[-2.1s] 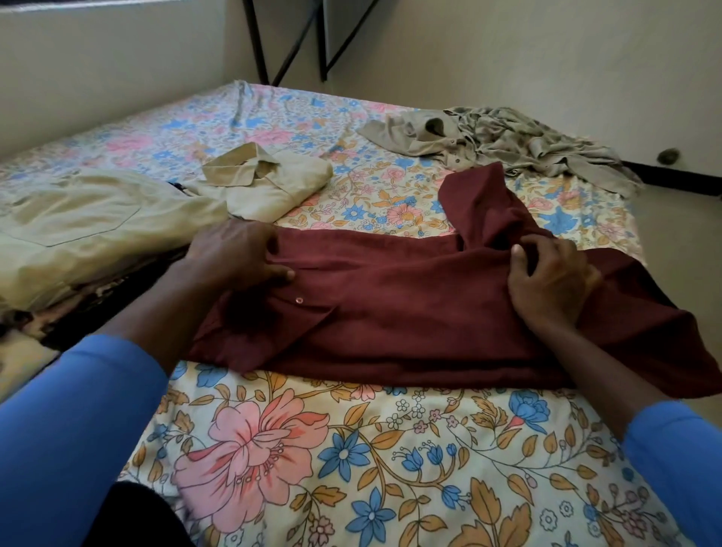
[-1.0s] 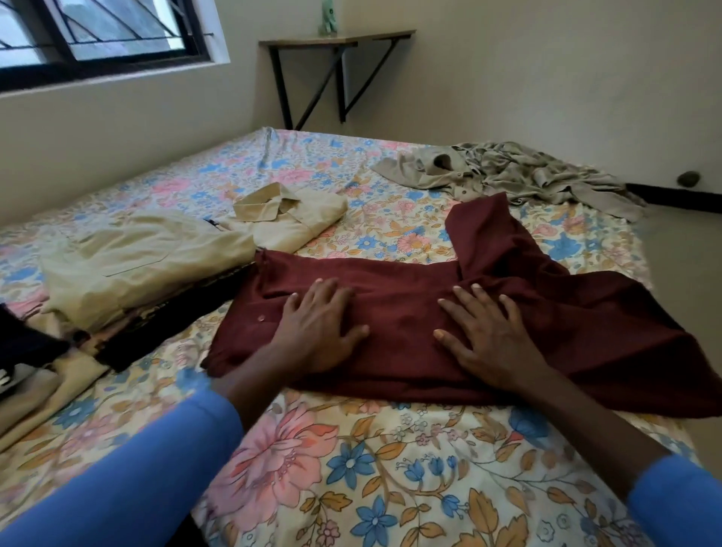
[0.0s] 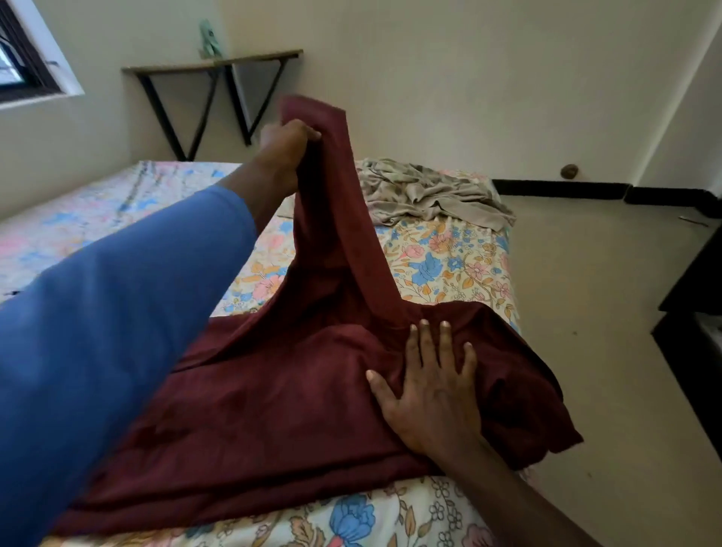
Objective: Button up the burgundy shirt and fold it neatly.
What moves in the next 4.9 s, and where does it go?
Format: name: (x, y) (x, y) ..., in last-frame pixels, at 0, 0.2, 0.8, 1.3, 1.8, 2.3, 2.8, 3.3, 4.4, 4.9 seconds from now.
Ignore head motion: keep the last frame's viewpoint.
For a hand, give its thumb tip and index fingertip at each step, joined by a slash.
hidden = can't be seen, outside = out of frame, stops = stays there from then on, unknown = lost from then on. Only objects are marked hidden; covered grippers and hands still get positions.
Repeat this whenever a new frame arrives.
burgundy button-up shirt: (316, 395) (297, 386) (284, 416) (289, 414) (285, 409) (266, 416) (114, 513) (164, 479) (259, 416) (275, 416)
left hand: (317, 144)/(313, 135) (276, 181)/(288, 157) (289, 377)/(290, 383) (289, 352)/(297, 340) (265, 353)/(267, 354) (288, 389)/(284, 374) outside/(309, 462) (146, 381)/(196, 372) (347, 437)/(328, 409) (198, 393)/(201, 393)
right hand: (372, 370)/(417, 331) (376, 364)/(421, 315) (372, 334)/(385, 359) (421, 314)/(433, 301) (479, 302)/(468, 289) (356, 390)/(409, 359) outside/(230, 438) (315, 438)/(318, 447) (405, 361)/(413, 367) (388, 296)/(398, 305)

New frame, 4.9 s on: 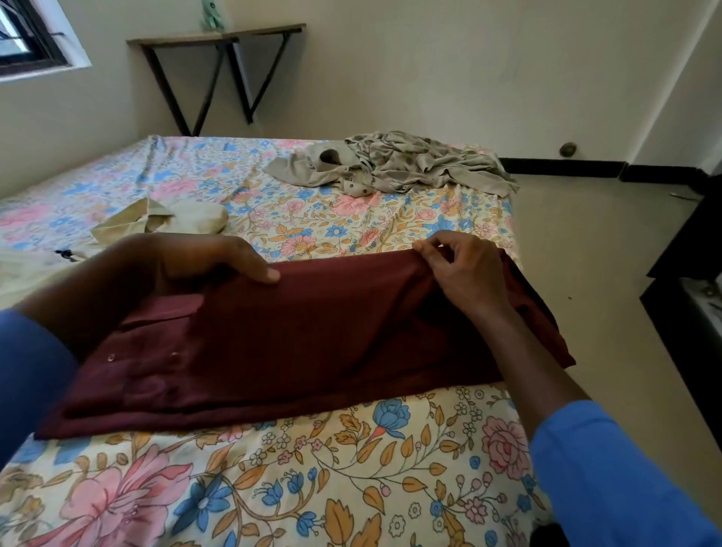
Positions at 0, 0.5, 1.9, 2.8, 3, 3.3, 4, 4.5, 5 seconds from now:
burgundy button-up shirt: (327, 333) (313, 333) (308, 335) (288, 331) (284, 329) (287, 329) (365, 329) (400, 327) (385, 327)
left hand: (276, 301)/(267, 312) (240, 320)/(219, 325) (324, 339)/(319, 296) (144, 333)/(99, 321) (137, 311)/(74, 325) (149, 311)/(119, 320) (267, 258)/(251, 256) (292, 308)/(284, 298) (253, 331)/(255, 334)
right hand: (417, 238)/(423, 249) (340, 291)/(349, 269) (389, 274)/(400, 257) (282, 362)/(298, 316) (281, 363)/(296, 317) (280, 361)/(299, 318) (358, 277)/(341, 293) (353, 318)/(365, 298) (313, 349)/(312, 305)

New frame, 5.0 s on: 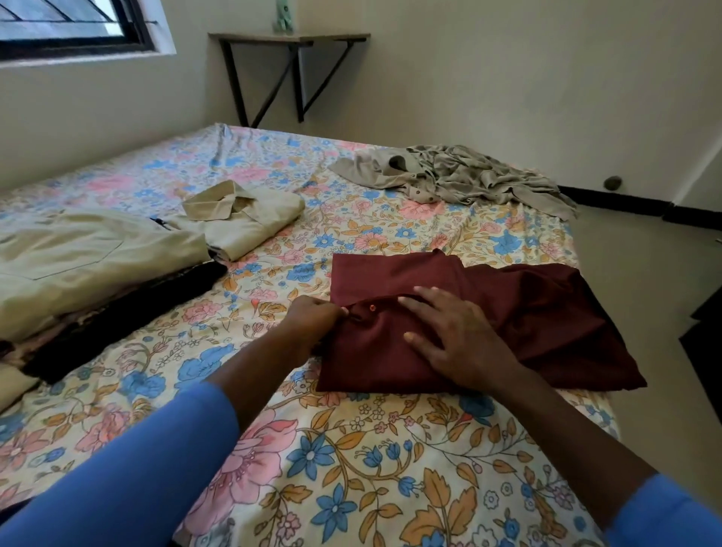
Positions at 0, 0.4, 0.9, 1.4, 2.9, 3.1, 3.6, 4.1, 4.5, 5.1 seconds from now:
burgundy button-up shirt: (474, 325) (465, 322) (462, 320) (465, 322) (513, 330) (526, 334) (511, 322) (484, 243) (377, 342) (375, 327)
left hand: (346, 314)/(344, 317) (367, 310)/(326, 293) (360, 307)/(348, 280) (364, 306)/(366, 301) (529, 244)/(509, 240) (590, 280)/(569, 290) (566, 337)/(557, 294) (461, 204)/(453, 185) (325, 295)/(309, 297) (313, 271)/(308, 266)
right hand: (407, 336)/(403, 296) (410, 311)/(403, 287) (434, 300)/(428, 289) (469, 299)/(451, 287) (595, 315)/(587, 326) (603, 310)/(564, 324) (627, 299)/(588, 314) (555, 275)/(566, 253) (431, 302)/(435, 313) (436, 280)/(442, 281)

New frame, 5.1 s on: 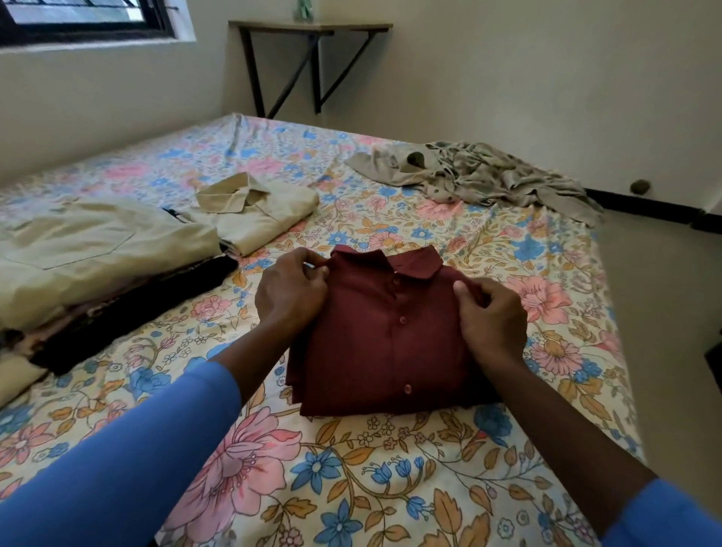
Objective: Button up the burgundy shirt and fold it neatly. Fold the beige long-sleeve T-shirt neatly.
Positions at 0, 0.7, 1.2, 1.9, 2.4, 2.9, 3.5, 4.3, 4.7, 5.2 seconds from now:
burgundy button-up shirt: (389, 333) (390, 344) (268, 195) (240, 206) stops
beige long-sleeve T-shirt: (403, 167) (403, 167) (403, 167) (403, 167) (408, 167) (421, 154) (359, 97) (347, 310) (374, 316) (378, 330)
left hand: (327, 270)/(322, 264) (349, 320)/(343, 302) (228, 181)/(211, 166) (230, 194)/(183, 178) (383, 221)/(363, 204) (425, 166)/(392, 135) outside (371, 332)/(354, 298) (420, 314)/(410, 296) (387, 329)/(407, 328)
right hand: (456, 286)/(462, 287) (432, 322)/(437, 297) (304, 165)/(304, 153) (318, 177)/(321, 177) (429, 200)/(441, 196) (411, 72)/(407, 76) outside (407, 270)/(404, 268) (518, 162)/(519, 157) (552, 349)/(567, 342)

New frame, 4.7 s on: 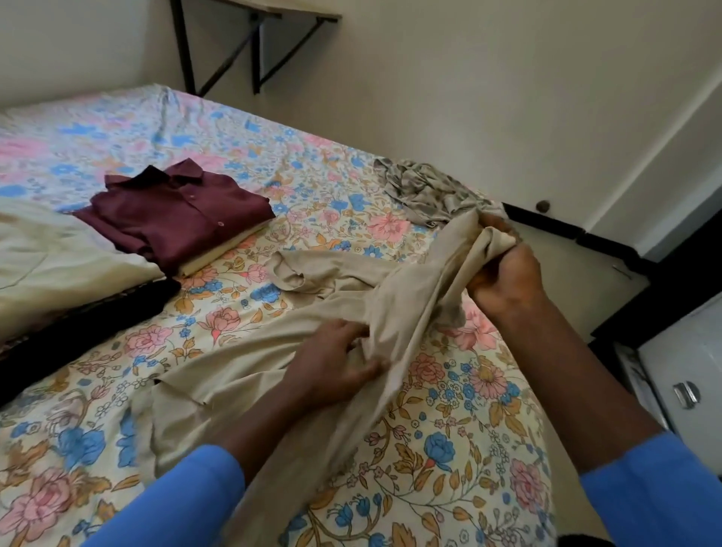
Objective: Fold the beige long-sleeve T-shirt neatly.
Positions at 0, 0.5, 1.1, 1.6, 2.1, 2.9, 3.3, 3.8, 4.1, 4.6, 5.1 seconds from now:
beige long-sleeve T-shirt: (338, 355) (339, 365) (320, 374) (346, 364) (351, 367) (360, 327) (441, 92) (500, 209) (443, 268) (544, 73) (419, 344)
left hand: (384, 357)/(371, 332) (351, 369)/(372, 369) (311, 335)/(316, 328) (338, 338)/(316, 341) (336, 330)/(334, 322) (302, 172)/(298, 168) outside unknown
right hand: (478, 226)/(479, 222) (489, 380)/(500, 372) (332, 275)/(337, 257) (443, 275)/(440, 274) (409, 298)/(399, 292) (579, 133)/(558, 130) outside unknown

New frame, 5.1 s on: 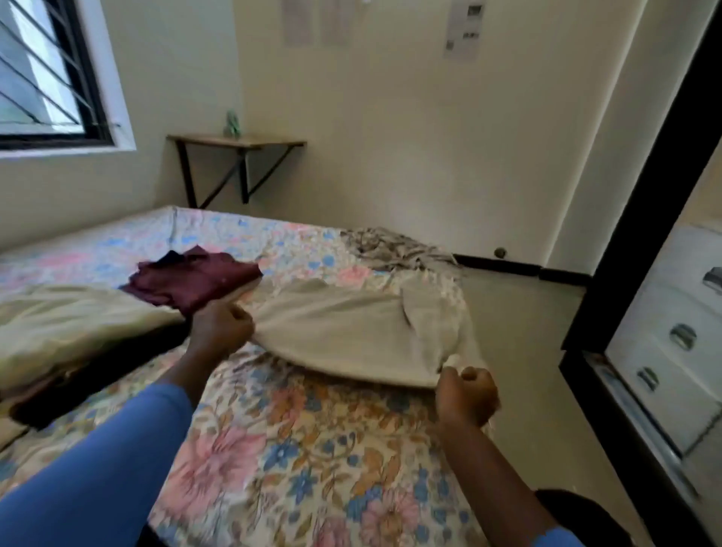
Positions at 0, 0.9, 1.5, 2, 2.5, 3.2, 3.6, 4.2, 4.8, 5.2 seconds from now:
beige long-sleeve T-shirt: (361, 327) (327, 370) (314, 361) (298, 360) (315, 352) (347, 358) (348, 365) (364, 369) (396, 368) (372, 374)
left hand: (247, 334)/(243, 345) (242, 374)/(222, 367) (238, 355)/(218, 361) (203, 363)/(186, 340) (362, 421)/(360, 385) (442, 454)/(448, 442) (459, 464)/(450, 463) (412, 303)/(398, 298) (447, 292)/(436, 285) (361, 297)/(369, 289)
right hand: (449, 375)/(450, 378) (296, 302)/(297, 305) (279, 259)/(283, 264) (241, 314)/(242, 292) (437, 377)/(454, 362) (485, 374)/(482, 370) (508, 378)/(502, 389) (496, 342)/(491, 350) (482, 332)/(484, 331) (439, 317)/(434, 307)

